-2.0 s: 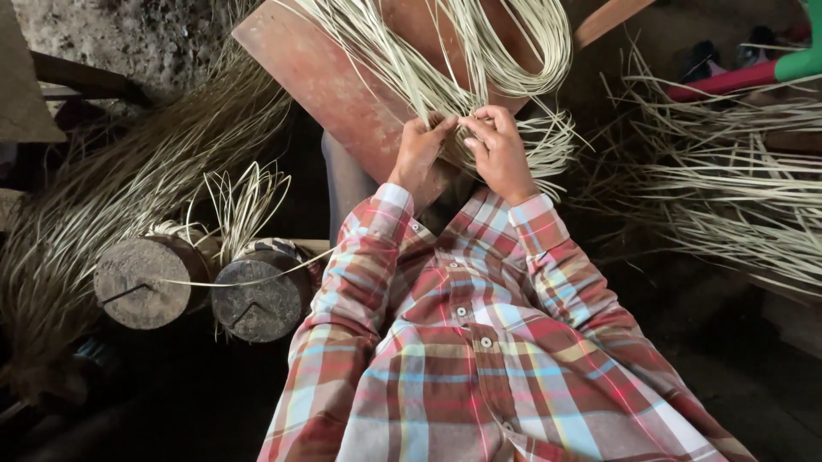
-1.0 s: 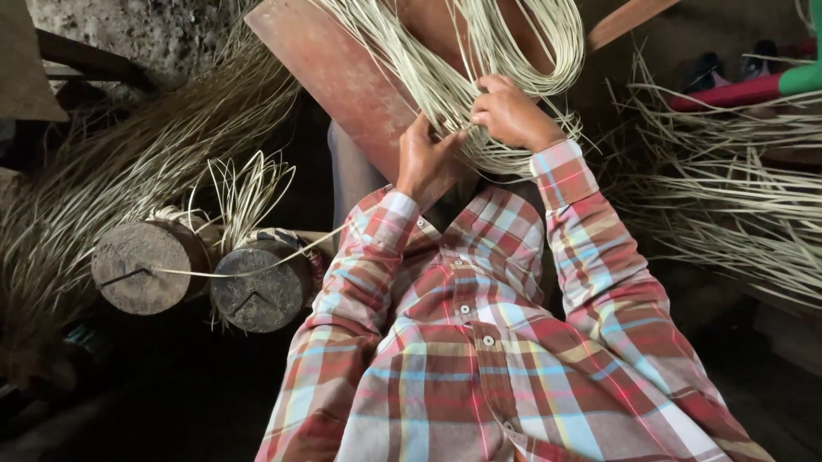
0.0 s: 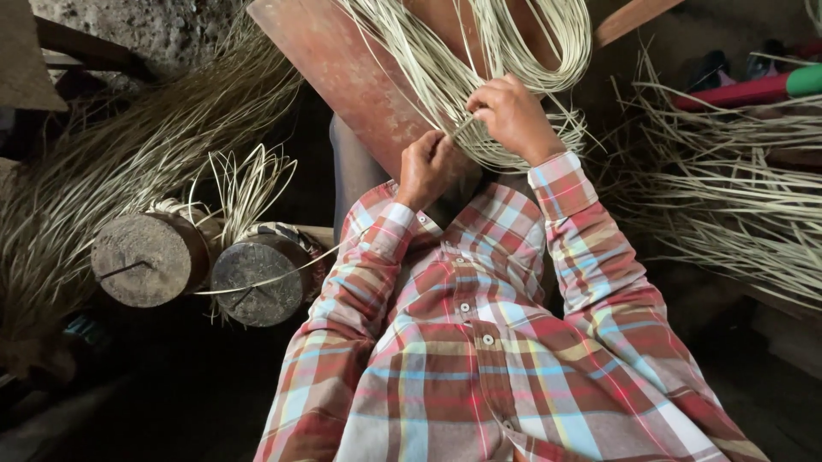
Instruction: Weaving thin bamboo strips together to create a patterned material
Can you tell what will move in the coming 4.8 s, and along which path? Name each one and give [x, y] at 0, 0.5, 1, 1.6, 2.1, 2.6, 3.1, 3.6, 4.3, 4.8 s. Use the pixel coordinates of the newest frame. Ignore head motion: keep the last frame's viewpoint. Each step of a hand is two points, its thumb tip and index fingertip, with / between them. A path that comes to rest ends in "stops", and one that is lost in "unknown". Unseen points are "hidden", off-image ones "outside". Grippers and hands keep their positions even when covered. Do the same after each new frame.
left hand: [450, 139]/[450, 146] [443, 132]/[447, 140] [438, 138]/[444, 130] [439, 144]/[441, 133] [444, 140]/[449, 134] [436, 143]/[444, 135] [449, 136]/[448, 138] [437, 134]/[438, 137] [442, 130]/[442, 128] [443, 128]/[446, 127]
right hand: [471, 116]/[468, 109] [456, 117]/[455, 113] [431, 120]/[436, 127] [440, 151]/[444, 140] [458, 150]/[466, 149] [452, 151]/[457, 147] [454, 150]/[458, 148] [438, 116]/[444, 123] [438, 131]/[442, 118] [447, 146]/[460, 146]

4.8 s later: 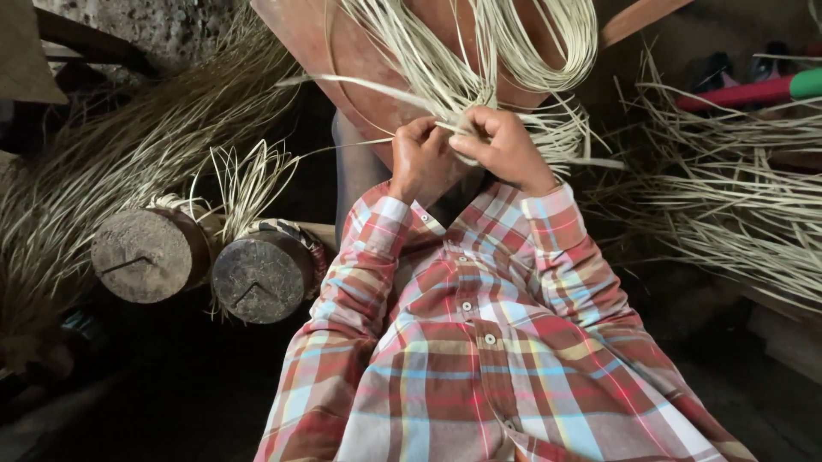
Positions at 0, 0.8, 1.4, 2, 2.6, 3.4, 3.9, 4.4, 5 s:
right hand: [452, 143]/[465, 144] [460, 123]/[470, 125] [447, 120]/[446, 111] [441, 121]/[442, 111] [454, 141]/[464, 115] [458, 126]/[461, 126] [452, 128]/[461, 118] [459, 142]/[471, 130] [467, 136]/[487, 144]

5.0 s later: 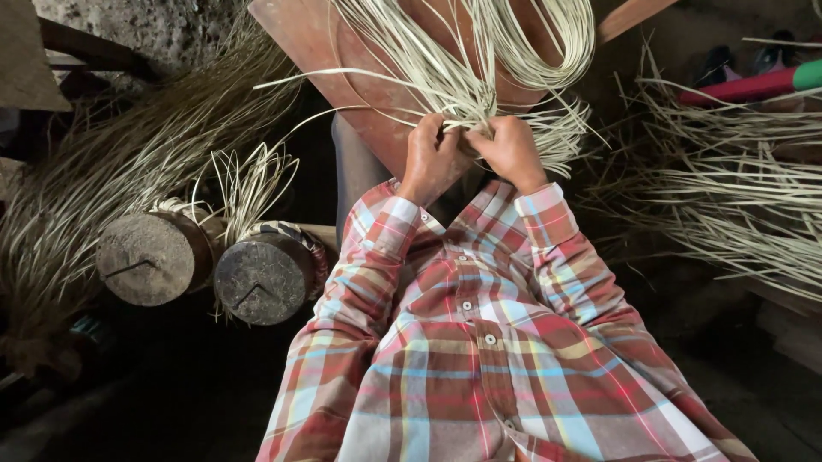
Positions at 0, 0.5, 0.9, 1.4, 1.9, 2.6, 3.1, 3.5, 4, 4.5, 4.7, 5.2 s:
right hand: [465, 136]/[485, 144] [454, 126]/[473, 130] [462, 120]/[462, 110] [468, 118]/[472, 118] [473, 111]/[477, 113] [454, 124]/[475, 118] [456, 138]/[479, 139] [467, 134]/[488, 149] [460, 129]/[470, 127] [453, 118]/[455, 109] [456, 122]/[459, 114] [470, 122]/[466, 113]

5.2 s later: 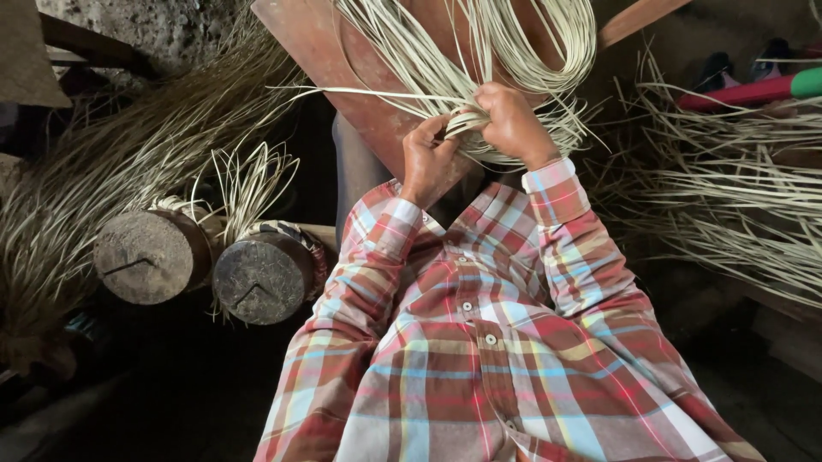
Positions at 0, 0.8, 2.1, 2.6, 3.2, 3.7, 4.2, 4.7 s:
left hand: [455, 136]/[461, 124] [464, 134]/[465, 122] [467, 120]/[468, 127] [462, 131]/[466, 128] [462, 131]/[465, 134] [465, 123]/[467, 125] stops
right hand: [472, 123]/[468, 114] [465, 148]/[473, 150] [474, 131]/[477, 135] [466, 112]/[482, 111] [463, 118]/[479, 114] [471, 146]/[486, 136] [482, 134]/[500, 156] [484, 141]/[493, 138]

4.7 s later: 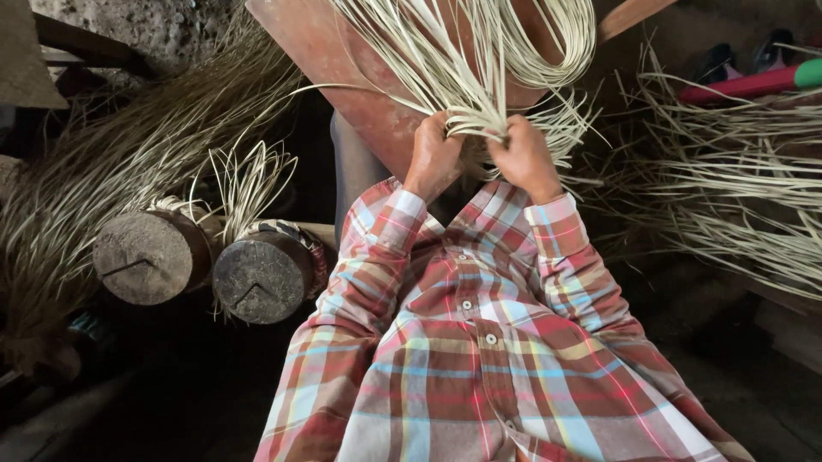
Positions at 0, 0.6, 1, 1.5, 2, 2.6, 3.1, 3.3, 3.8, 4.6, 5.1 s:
left hand: [466, 123]/[469, 125] [471, 122]/[474, 119] [463, 129]/[464, 119] [465, 128]/[468, 125] [466, 125]/[466, 126] [456, 137]/[463, 136] [465, 128]/[467, 128] [467, 128]/[465, 126] [471, 127]/[471, 122] [461, 129]/[465, 135] [472, 127]/[479, 126]
right hand: [483, 139]/[492, 135] [460, 124]/[483, 140] [463, 116]/[480, 121] [472, 142]/[499, 144] [476, 134]/[483, 144] [467, 112]/[477, 107] [469, 148]/[490, 143] [484, 137]/[504, 142] [478, 135]/[497, 151] [471, 122]/[474, 109] [480, 114]/[495, 112]

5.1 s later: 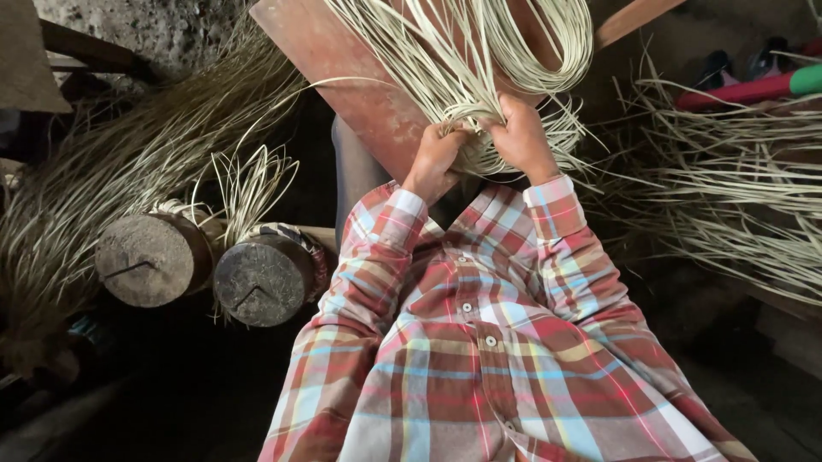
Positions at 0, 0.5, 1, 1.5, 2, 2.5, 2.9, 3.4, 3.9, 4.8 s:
partly woven bamboo piece with long loose strips: [467, 108] [467, 109] [471, 110] [467, 103] [475, 104] [472, 111] [472, 121] [468, 118] [454, 122] [459, 118]
left hand: [472, 133]/[479, 131] [477, 135]/[473, 124] [479, 133]/[470, 119] [481, 132]/[478, 123] [471, 129]/[466, 123] [454, 114]/[456, 99] outside [444, 130]/[429, 129] [437, 129]/[431, 137] [420, 131]/[427, 139]
right hand: [480, 119]/[495, 118] [482, 123]/[492, 112] [477, 135]/[489, 124] [469, 168]/[487, 113] [473, 165]/[474, 130] [483, 167]/[482, 170] [499, 164]/[497, 182] [488, 158]/[489, 151] [545, 219]/[545, 211] [576, 83]/[574, 85]

